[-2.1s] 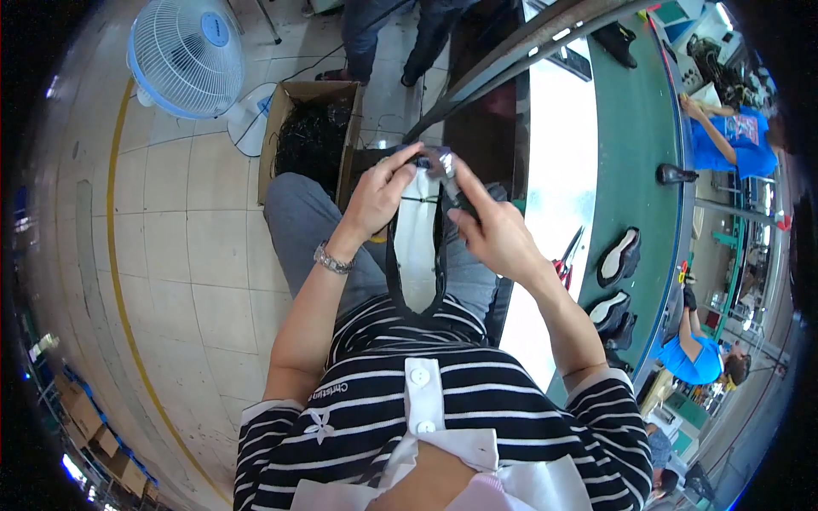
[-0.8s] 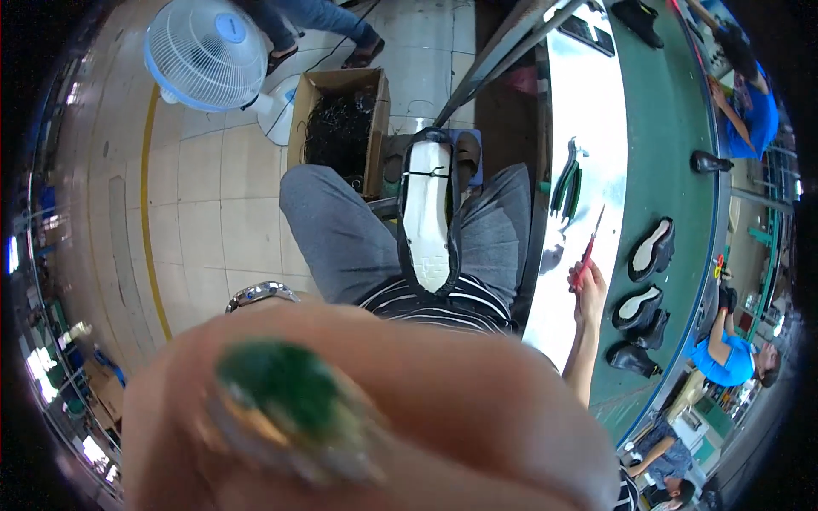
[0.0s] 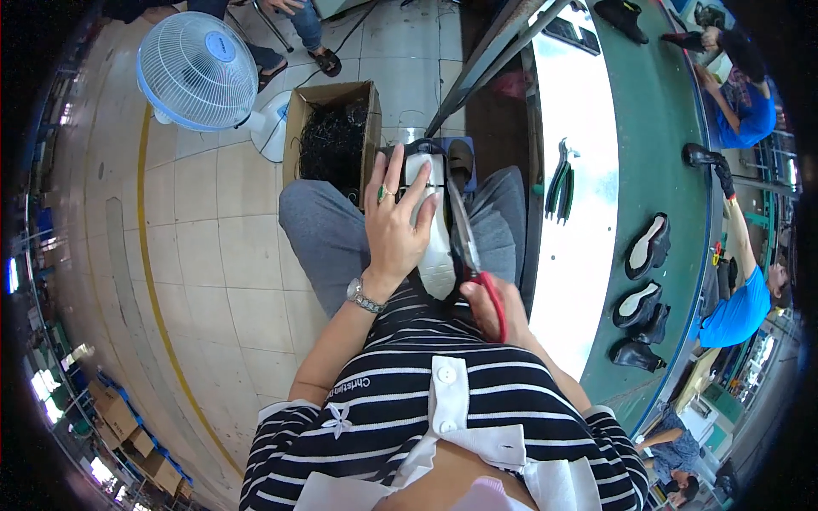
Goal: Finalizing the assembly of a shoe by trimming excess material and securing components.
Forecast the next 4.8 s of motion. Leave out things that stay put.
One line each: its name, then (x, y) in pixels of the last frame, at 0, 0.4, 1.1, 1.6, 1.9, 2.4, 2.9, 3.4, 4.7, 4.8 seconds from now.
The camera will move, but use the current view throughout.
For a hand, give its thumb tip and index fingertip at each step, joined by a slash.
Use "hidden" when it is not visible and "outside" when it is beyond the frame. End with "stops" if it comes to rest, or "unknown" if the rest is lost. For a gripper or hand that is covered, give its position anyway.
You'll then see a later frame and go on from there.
black ankle boot with white insole: (431, 222) (439, 222) (461, 217) (482, 145) (499, 148) (487, 168) (480, 158) (478, 160) (487, 157) (483, 164)
green-handled lasting pliers: (561, 181) (561, 181) (582, 181) (622, 219) (592, 193) (574, 200) (581, 154) (579, 153) (514, 141) (513, 164)
red-handled scissors: (474, 266) (587, 256) stops
left hand: (431, 197)/(431, 172) (392, 217)/(390, 205) (494, 220)/(501, 185) (502, 119)/(491, 111) (497, 169)/(487, 133) (480, 195)/(491, 146) (482, 182)/(492, 142) (483, 184)/(493, 147) (491, 181)/(495, 164) (484, 177)/(486, 144)
right hand: (466, 280)/(473, 304) (577, 265)/(588, 266) (553, 164)/(573, 160) (562, 210)/(565, 171) (528, 179)/(519, 136) (513, 210)/(529, 167) (529, 177)/(530, 130) (527, 170)/(536, 130) (516, 186)/(529, 132) (517, 192)/(520, 141)

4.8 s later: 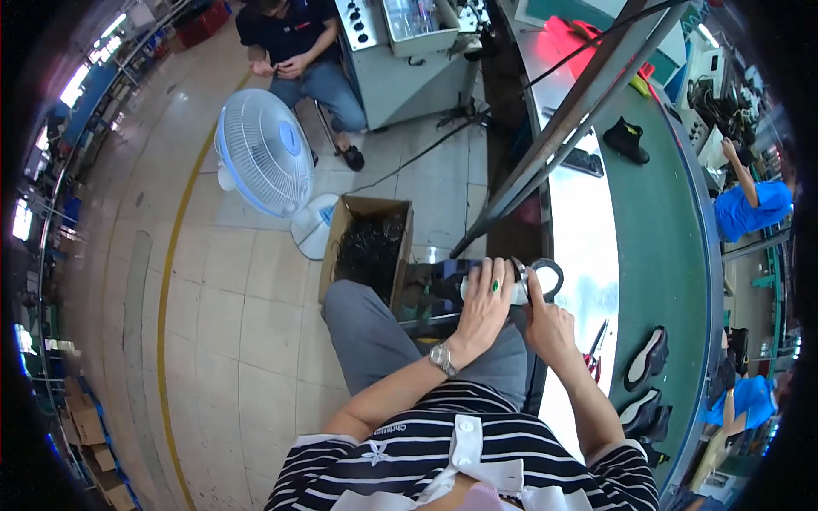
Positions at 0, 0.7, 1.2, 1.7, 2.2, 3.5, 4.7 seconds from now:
black ankle boot with white insole: (504, 285) (507, 278) (505, 284) (480, 299) (432, 319) (447, 335) (446, 333)
green-handled lasting pliers: (527, 291) (522, 295) (507, 299) (517, 290) (459, 341) (444, 298) (436, 334)
left hand: (504, 296)/(508, 268) (484, 298)/(493, 274) (474, 305)/(478, 259) (468, 315)/(474, 249) (413, 311)/(409, 303) (454, 313)/(451, 284) (420, 324)/(448, 318)
right hand: (531, 308)/(535, 265) (518, 301)/(525, 258) (500, 303)/(513, 259) (522, 297)/(530, 254) (480, 357)/(477, 317) (484, 303)/(455, 270) (470, 338)/(450, 304)

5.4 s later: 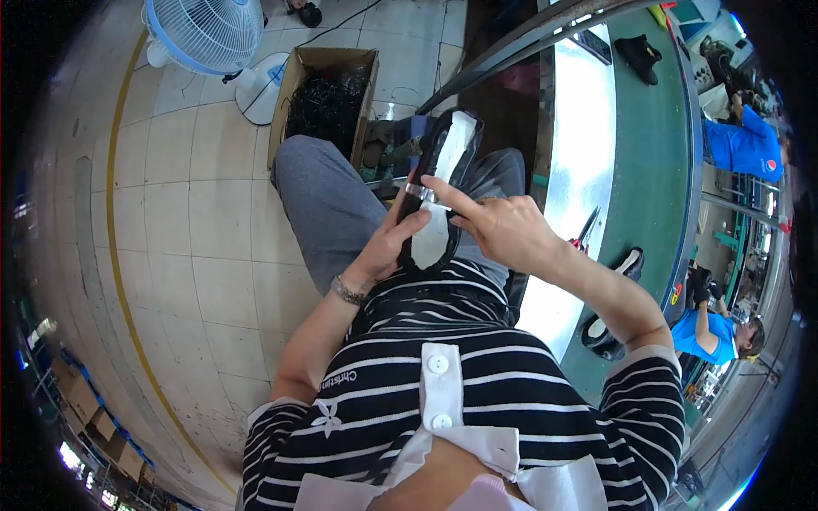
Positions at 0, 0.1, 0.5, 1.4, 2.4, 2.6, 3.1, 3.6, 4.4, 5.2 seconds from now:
black ankle boot with white insole: (440, 189) (442, 187) (442, 186) (437, 195) (544, 170) (593, 192) (634, 240) stops
black ankle boot with white insole: (638, 57) (638, 57) (638, 57) (638, 57) (638, 57) (638, 57) (638, 57) (638, 57) (652, 118) (448, 156)
green-handled lasting pliers: (447, 204) (439, 211) (426, 262) (508, 213) (583, 203) (583, 203) (583, 203) (583, 203) (583, 203) (556, 203)
left hand: (427, 217)/(417, 180) (429, 217)/(409, 173) (440, 262)/(417, 166) (451, 202)/(437, 162) (549, 209)/(543, 166) (562, 208)/(564, 151) (555, 158)/(557, 133) (553, 124)/(562, 105) (556, 136)/(563, 107) (438, 201)/(430, 179)
right hand: (461, 227)/(435, 180) (455, 231)/(425, 181) (455, 267)/(405, 246) (494, 239)/(511, 189) (538, 238)/(583, 195) (596, 220)/(619, 212) (637, 203)/(654, 203) (628, 82)/(639, 80) (677, 113)/(674, 120) (550, 204)/(569, 192)

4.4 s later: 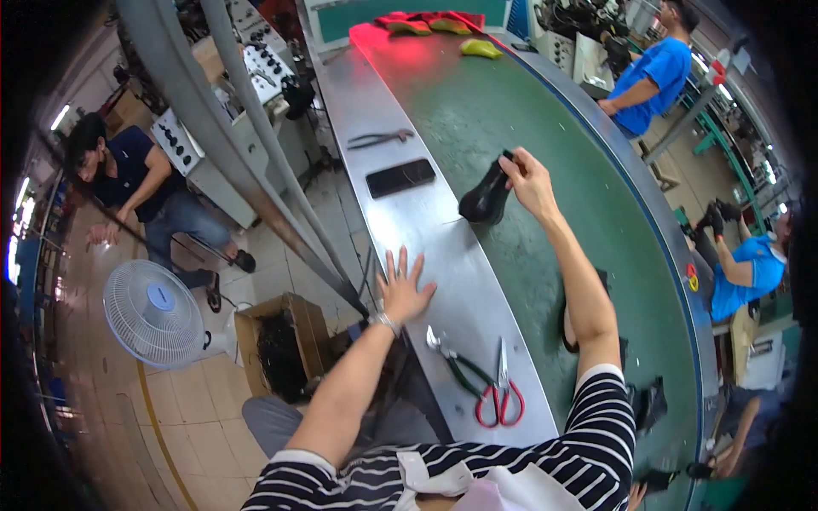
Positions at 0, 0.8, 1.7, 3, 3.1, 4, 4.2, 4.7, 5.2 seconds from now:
black ankle boot with white insole: (487, 194) (308, 404) (327, 426) (324, 427) (323, 425) (331, 425) (329, 424) (329, 425) (317, 423)
green-handled lasting pliers: (458, 362) (462, 354) (329, 414) (325, 401) (321, 401) (302, 368) (312, 382) (286, 384) (456, 322)
left hand: (432, 289)/(421, 257) (315, 437)/(309, 422) (288, 390)/(290, 365) (298, 381)/(298, 363) (296, 380)/(296, 361) (300, 379)/(302, 364) (297, 378)/(298, 360) (297, 385)/(297, 363) (291, 370)/(294, 358)
right hand: (502, 159)/(509, 166) (457, 359)/(469, 335) (324, 419)/(322, 388) (325, 409)/(328, 373) (320, 408)/(322, 371) (309, 396)/(279, 345) (329, 393)/(295, 355) (300, 397)/(264, 364) (446, 339)/(463, 310)

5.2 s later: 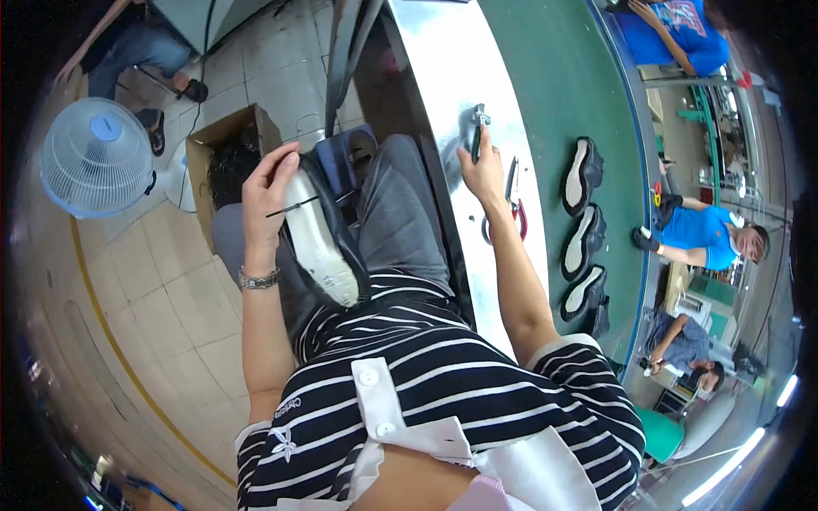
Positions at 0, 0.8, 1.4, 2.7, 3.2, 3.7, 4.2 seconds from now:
black ankle boot with white insole: (320, 233) (322, 234) (320, 232) (367, 191) (351, 134) (375, 141) (369, 174)
green-handled lasting pliers: (477, 138) (458, 157) (458, 157) (480, 144) (485, 216) (461, 165) (428, 185)
red-handled scissors: (513, 204) (425, 247) (380, 269) (518, 221) stops
left hand: (295, 157)/(298, 145) (312, 212)/(305, 198) (293, 218)/(288, 213) (404, 189)/(404, 162) (351, 109)/(353, 97) (386, 134)/(366, 100) (379, 196)/(377, 142)
right hand: (464, 152)/(486, 128) (442, 288)/(424, 260) (376, 278)/(399, 303) (468, 146)/(493, 132) (470, 204)/(470, 196) (447, 175)/(445, 132) (422, 199)/(426, 153)

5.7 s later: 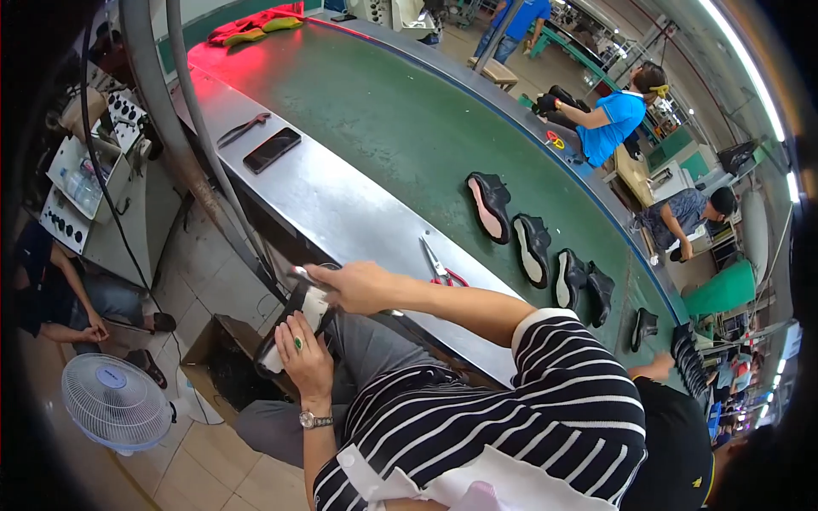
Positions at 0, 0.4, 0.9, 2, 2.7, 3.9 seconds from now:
black ankle boot with white insole: (297, 322) (297, 320) (297, 318) (291, 324) (294, 337) (309, 380)
green-handled lasting pliers: (327, 286) (304, 280) (302, 291) (296, 313) (291, 281) (335, 381)
left hand: (317, 334)/(296, 313) (317, 332)/(296, 311) (316, 331)/(302, 315) (305, 348)/(262, 327) (304, 365)/(240, 336) (284, 393)/(290, 369)
right hand: (323, 294)/(304, 256) (311, 298)/(296, 253) (323, 309)/(291, 273) (316, 325)/(276, 298) (301, 290)/(269, 264) (354, 385)/(311, 385)

